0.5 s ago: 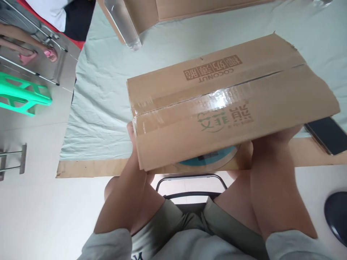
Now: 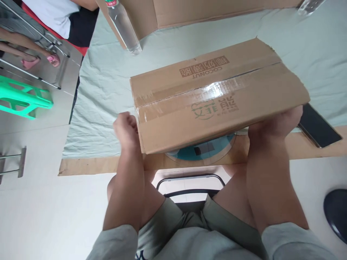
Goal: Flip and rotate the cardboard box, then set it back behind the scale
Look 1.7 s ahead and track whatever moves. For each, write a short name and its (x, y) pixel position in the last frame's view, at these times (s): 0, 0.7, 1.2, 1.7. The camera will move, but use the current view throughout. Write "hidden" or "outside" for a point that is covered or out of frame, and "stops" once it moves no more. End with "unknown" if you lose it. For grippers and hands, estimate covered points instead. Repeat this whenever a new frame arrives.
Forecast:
brown cardboard box: (219, 100) (212, 96) (192, 76) (187, 57)

